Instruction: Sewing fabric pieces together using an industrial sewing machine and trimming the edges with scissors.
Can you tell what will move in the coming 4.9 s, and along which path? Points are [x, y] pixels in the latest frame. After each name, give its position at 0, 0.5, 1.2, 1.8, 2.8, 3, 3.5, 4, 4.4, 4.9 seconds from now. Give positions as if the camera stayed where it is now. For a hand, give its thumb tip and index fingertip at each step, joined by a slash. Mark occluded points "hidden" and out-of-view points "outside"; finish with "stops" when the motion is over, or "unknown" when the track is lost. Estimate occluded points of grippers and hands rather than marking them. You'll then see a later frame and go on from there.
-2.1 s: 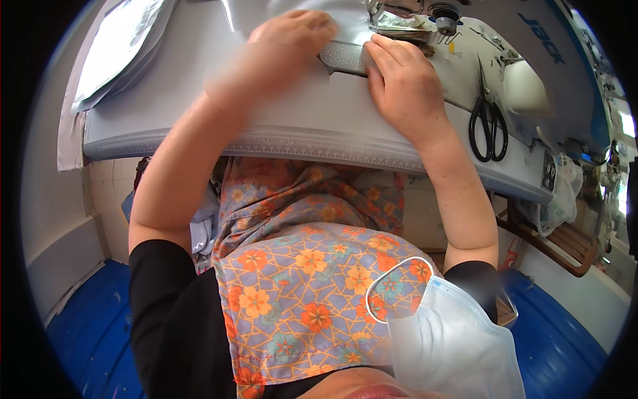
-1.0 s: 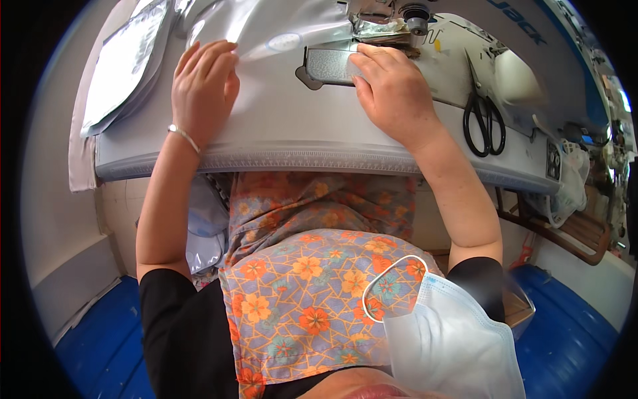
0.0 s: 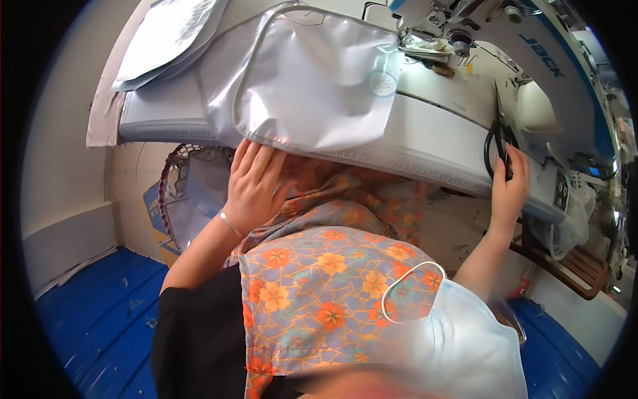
black-handled scissors: [500, 135] [451, 161] [356, 163] [402, 167] [500, 129] stops
translucent panel with blue cartoon print: [219, 85] [249, 100] [211, 137] [206, 184] stops
translucent panel with round blue vent: [314, 85] [322, 58] [322, 58] [322, 58] [322, 58] [326, 80] [328, 73] [337, 45] [337, 27] [328, 4]
left hand: [290, 180]/[287, 153] [340, 121]/[343, 110] [284, 127]/[283, 122] [153, 159]/[154, 155] [317, 143]/[330, 113] [348, 157]/[364, 139] [359, 160]/[375, 138] [369, 111]/[382, 96] [374, 69]/[389, 59] [275, 20]/[273, 4]
right hand: [503, 158]/[509, 143] [447, 181]/[453, 136] [354, 187]/[357, 147] [405, 188]/[403, 158] [503, 135]/[513, 122] [449, 102]/[449, 87] [410, 83]/[396, 68] [412, 86]/[397, 70] [415, 77]/[403, 59] [419, 82]/[410, 70]

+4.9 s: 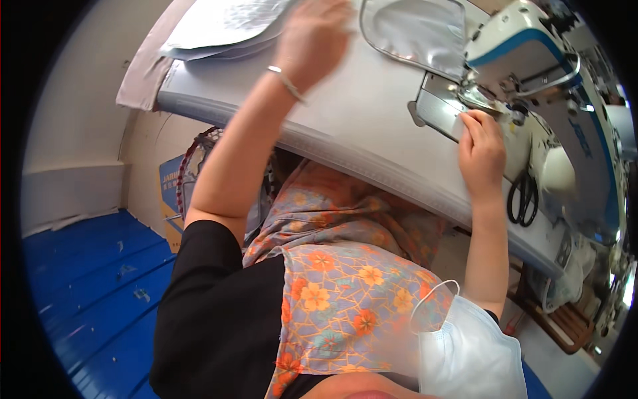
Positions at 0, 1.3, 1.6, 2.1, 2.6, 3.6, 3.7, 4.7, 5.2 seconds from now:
translucent panel with dog drawing: hidden [260, 17] [212, 28] [249, 99] [385, 145] [410, 103] [409, 102] [393, 91] [403, 97]
left hand: [346, 31]/[347, 13] [252, 22]/[248, 24] [167, 39]/[166, 33] [323, 95]/[322, 84] [423, 115]/[441, 106] [345, 139]/[371, 119] [338, 131]/[364, 114] [373, 137]/[387, 127] [402, 141]/[418, 128]
right hand: [468, 128]/[462, 115] [353, 79]/[339, 58] [259, 52]/[259, 28] [388, 65]/[384, 44] [445, 136]/[439, 115] [460, 133]/[452, 114] [460, 133]/[451, 114] [447, 127]/[449, 107] [456, 128]/[451, 111]

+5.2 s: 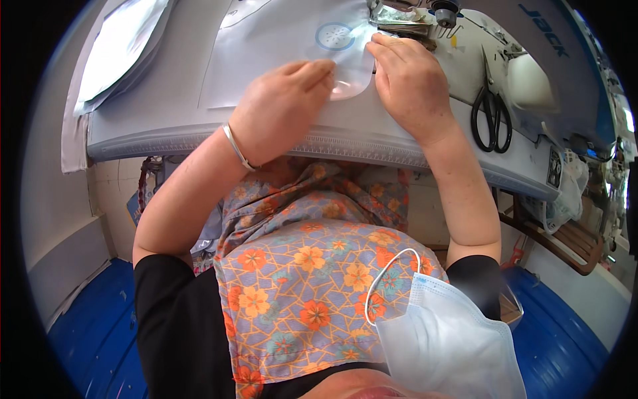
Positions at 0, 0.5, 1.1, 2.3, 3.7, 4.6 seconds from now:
black-handled scissors: [489, 104] [489, 104] [489, 104] [489, 104] [454, 123] [394, 144]
translucent panel with round blue vent: hidden hidden hidden hidden [254, 195] [188, 186]
translucent panel with dog drawing: [284, 50] [296, 26] [283, 59] [277, 13] [269, 71] [269, 71]
left hand: [316, 98]/[331, 76] [257, 49]/[271, 33] [325, 117]/[336, 98] [236, 44]/[249, 33] [262, 147]/[264, 145] [127, 147]/[136, 140]
right hand: [383, 63]/[370, 45] [369, 65]/[361, 41] [374, 65]/[367, 42] [371, 66]/[366, 41] [455, 156]/[457, 110] [396, 155]/[382, 120]

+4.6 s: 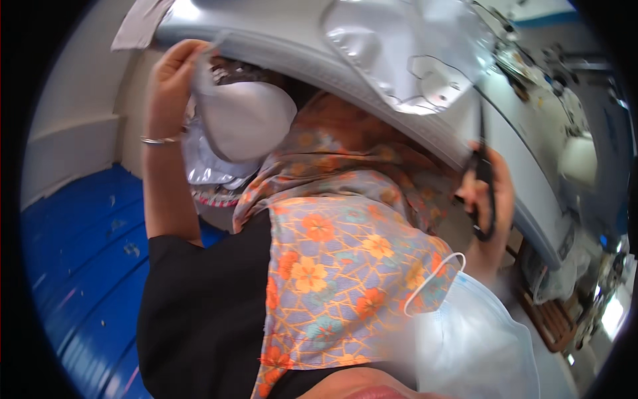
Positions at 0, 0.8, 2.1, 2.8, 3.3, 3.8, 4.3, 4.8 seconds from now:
black-handled scissors: [482, 168] [535, 193] [548, 170] stops
translucent panel with round blue vent: [244, 118] [217, 138] [243, 121] stops
translucent panel with dog drawing: [404, 52] [404, 52] [430, 56] [454, 37] [461, 16] outside stops
left hand: [198, 47]/[211, 44] [231, 115]/[219, 104] [433, 141]/[447, 130] [462, 124]/[479, 110] [464, 84]/[475, 73] [479, 58]/[486, 49] outside outside
right hand: [485, 178]/[471, 141] [532, 195]/[543, 179] [502, 87]/[498, 75] [498, 93]/[492, 75] [488, 88]/[485, 73] [496, 85]/[494, 71] [501, 91]/[498, 77] [504, 92]/[501, 78]

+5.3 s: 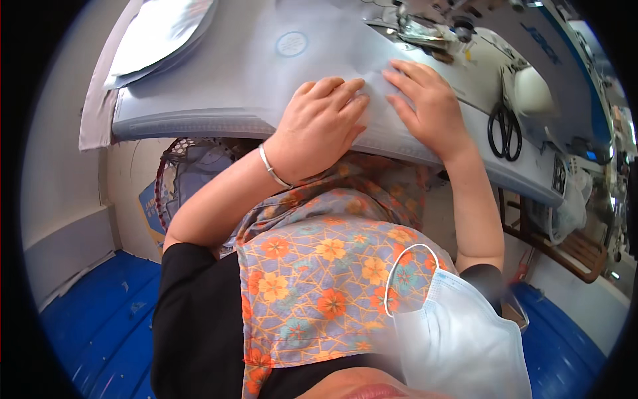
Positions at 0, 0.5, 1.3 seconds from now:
translucent panel with orange print: [324, 70] [309, 86] [317, 81]
left hand: [359, 123]/[361, 105] [377, 60]/[395, 42] [368, 65]/[381, 44]
right hand: [401, 93]/[392, 71] [399, 71]/[392, 56] [403, 67]/[398, 55]

